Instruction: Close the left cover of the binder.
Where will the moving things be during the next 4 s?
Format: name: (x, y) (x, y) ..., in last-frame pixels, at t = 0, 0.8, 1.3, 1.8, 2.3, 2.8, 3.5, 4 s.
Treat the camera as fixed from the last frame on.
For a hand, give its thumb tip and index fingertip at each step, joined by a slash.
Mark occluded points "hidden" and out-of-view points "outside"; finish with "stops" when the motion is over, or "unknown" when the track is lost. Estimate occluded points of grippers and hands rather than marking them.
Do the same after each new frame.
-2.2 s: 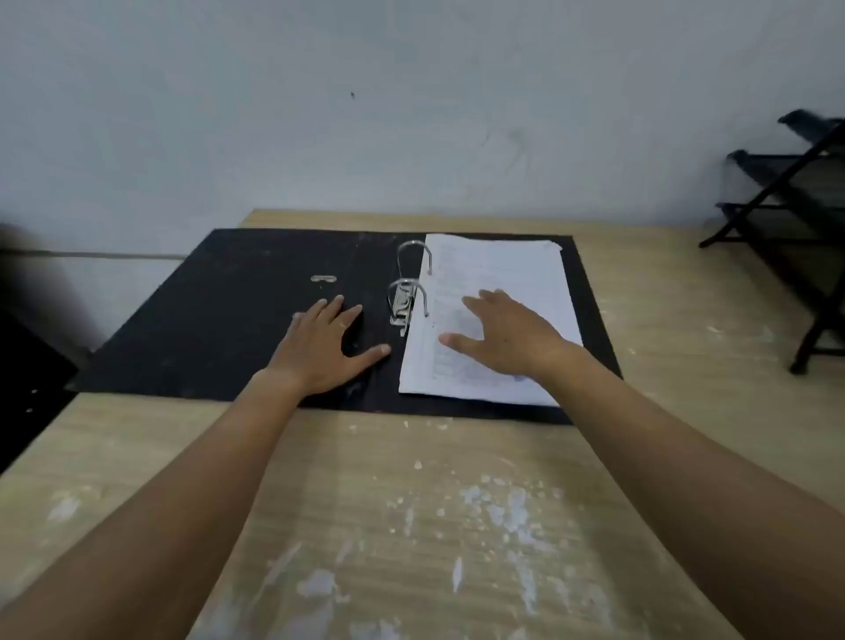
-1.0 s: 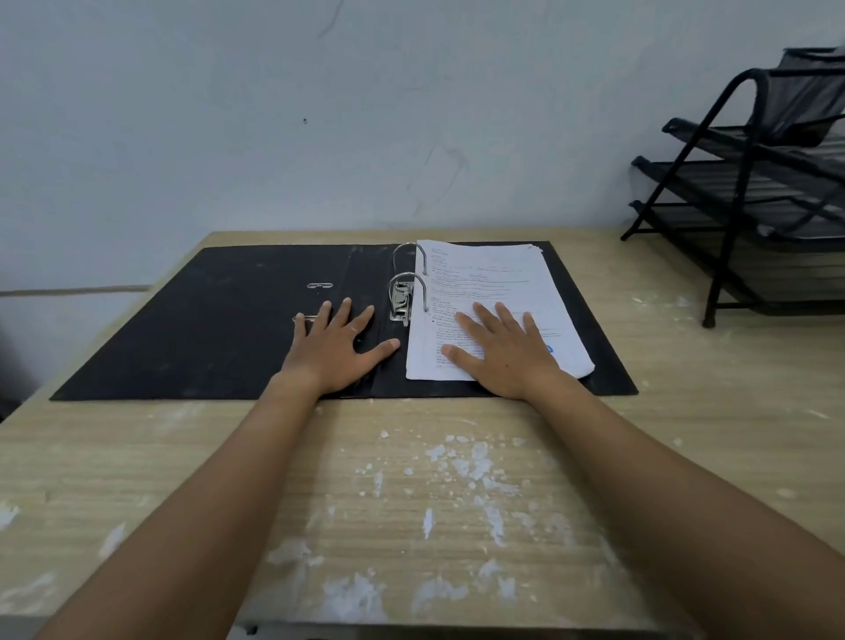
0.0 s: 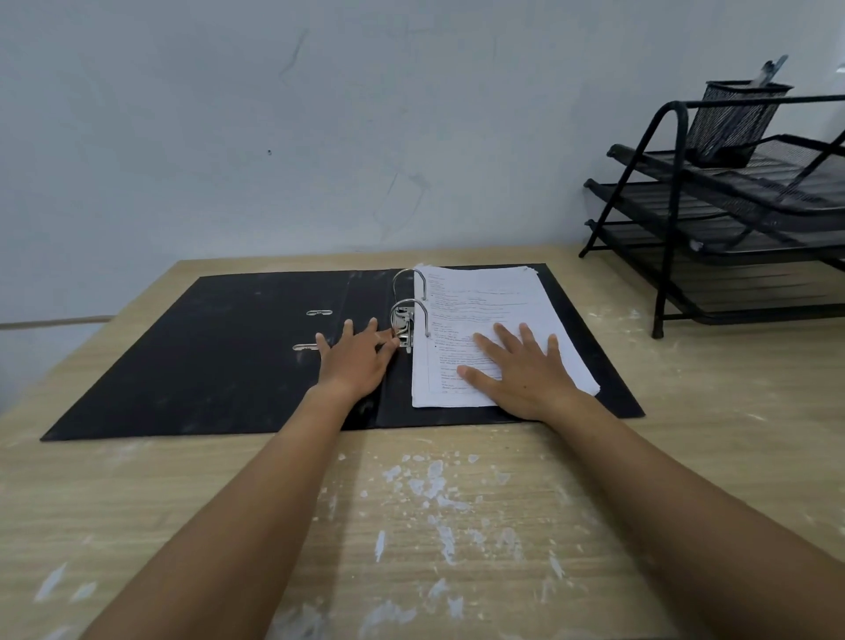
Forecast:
black lever arch binder with papers: (383, 337) (425, 350) (414, 353) (399, 360) (390, 367) (388, 361) stops
left hand: (393, 340)/(396, 334) (431, 348)/(435, 346) (405, 376)/(386, 337) (266, 414)/(230, 375) (198, 427)/(134, 396) (168, 397)/(125, 407) (104, 345)/(83, 333) (110, 280)/(105, 260)
right hand: (462, 370)/(476, 331) (511, 382)/(520, 342) (487, 377)/(501, 346) (354, 400)/(375, 364) (269, 451)/(299, 383) (268, 450)/(299, 382) (280, 420)/(269, 356) (311, 397)/(272, 326)

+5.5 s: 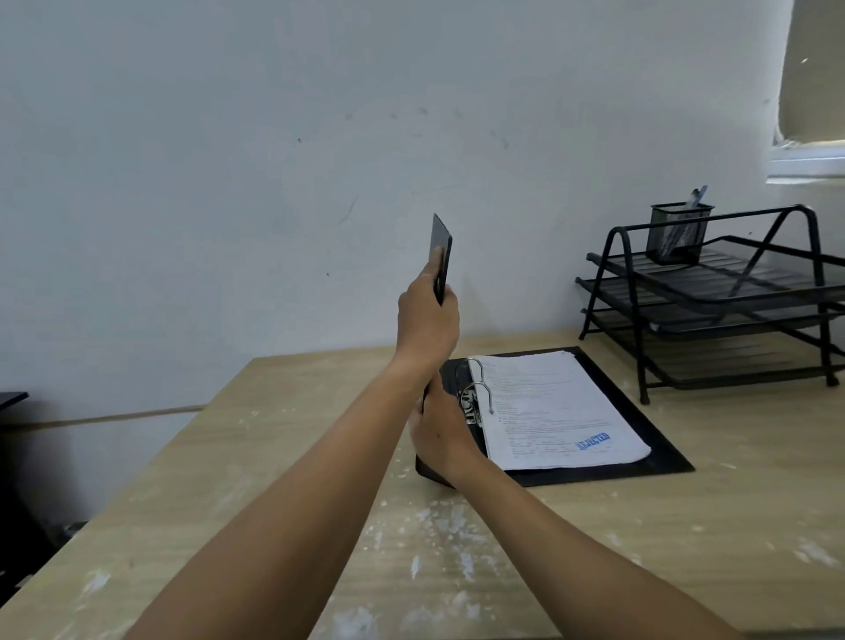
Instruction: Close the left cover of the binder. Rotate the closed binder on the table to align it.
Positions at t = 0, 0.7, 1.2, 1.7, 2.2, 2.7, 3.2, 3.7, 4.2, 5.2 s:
black lever arch binder with papers: (482, 389) (510, 378) (522, 364) (530, 373) (499, 389) (508, 391) (507, 400) (499, 411) stops
left hand: (440, 288)/(442, 241) (500, 329)/(494, 284) (527, 374)/(528, 333) (443, 432)/(465, 382) (408, 435)/(425, 392) (419, 456)/(432, 401) (421, 455)/(439, 403) (420, 455)/(432, 410) (447, 451)/(431, 403) (463, 395)/(434, 373)
right hand: (419, 400)/(418, 363) (566, 324)/(565, 289) (561, 332)/(546, 316) (596, 353)/(563, 326) (583, 386)/(545, 355) (598, 401)/(562, 366) (614, 437)/(570, 390) (608, 466)/(554, 421) (520, 481)/(525, 423) (511, 473)/(500, 420)

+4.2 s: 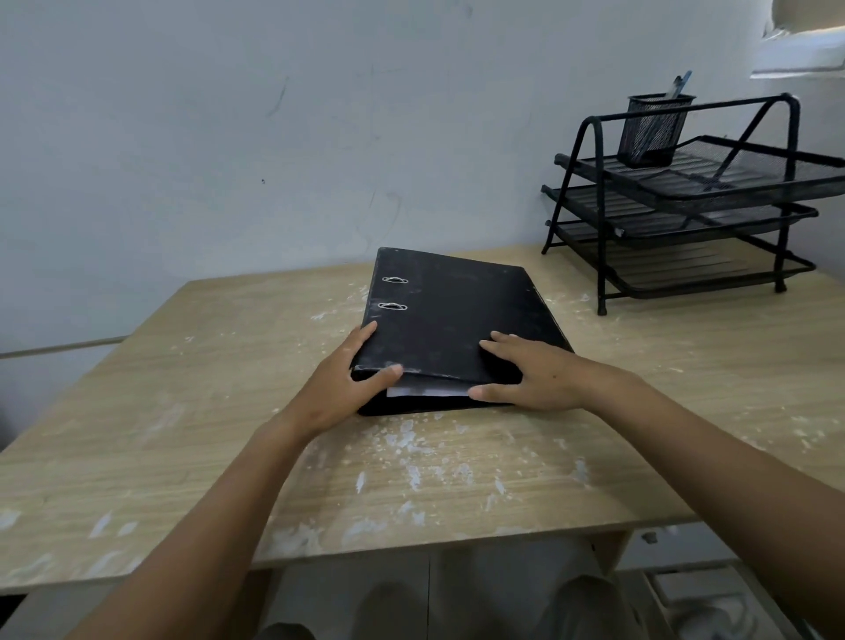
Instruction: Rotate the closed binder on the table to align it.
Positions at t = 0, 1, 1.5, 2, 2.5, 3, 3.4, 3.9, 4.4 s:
black lever arch binder with papers: (454, 325) (456, 326) (460, 322) (451, 316) (453, 320) (434, 314) (428, 317) (423, 318) (430, 319)
left hand: (396, 368)/(379, 320) (416, 311)/(386, 290) (431, 317)/(397, 300) (391, 290)/(368, 278) (409, 282)/(387, 268) (389, 294)/(360, 283) (375, 314)/(336, 308) (435, 362)/(404, 300) (454, 370)/(444, 302)
right hand: (471, 395)/(480, 337) (463, 387)/(454, 336) (520, 351)/(502, 328) (385, 349)/(423, 316) (406, 368)/(422, 308) (458, 363)/(442, 305) (483, 358)/(473, 298) (496, 337)/(517, 293) (522, 327)/(533, 312)

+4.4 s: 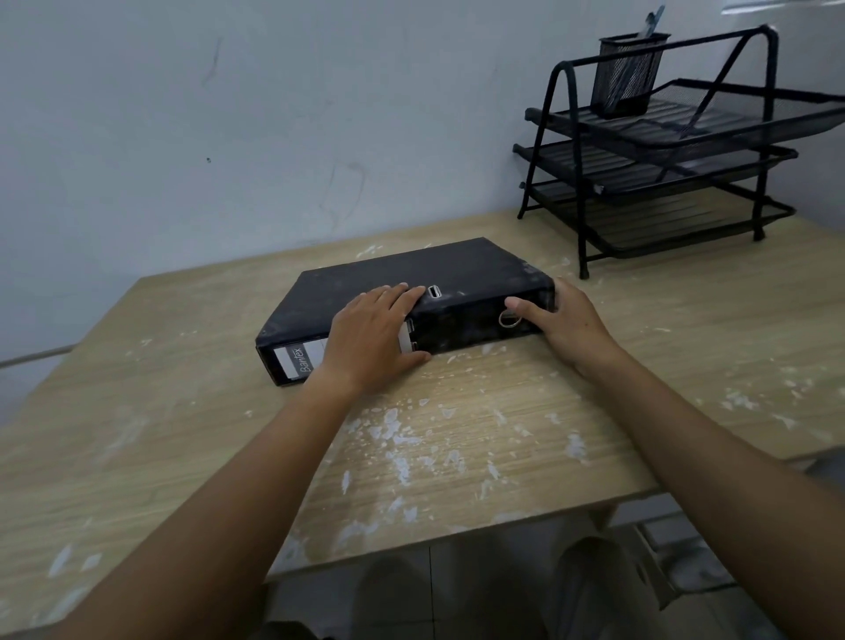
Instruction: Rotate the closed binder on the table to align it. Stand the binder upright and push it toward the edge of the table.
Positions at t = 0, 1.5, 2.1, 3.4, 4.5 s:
black lever arch binder with papers: (407, 298) (272, 212) (228, 230) (97, 194) (68, 229)
left hand: (436, 351)/(420, 279) (333, 269)/(243, 245) (322, 328)/(224, 303) (214, 312)/(112, 278) (154, 309)/(83, 279)
right hand: (505, 299)/(515, 282) (189, 90)/outside (117, 223)/(229, 125) outside/(66, 73) outside/(50, 144)

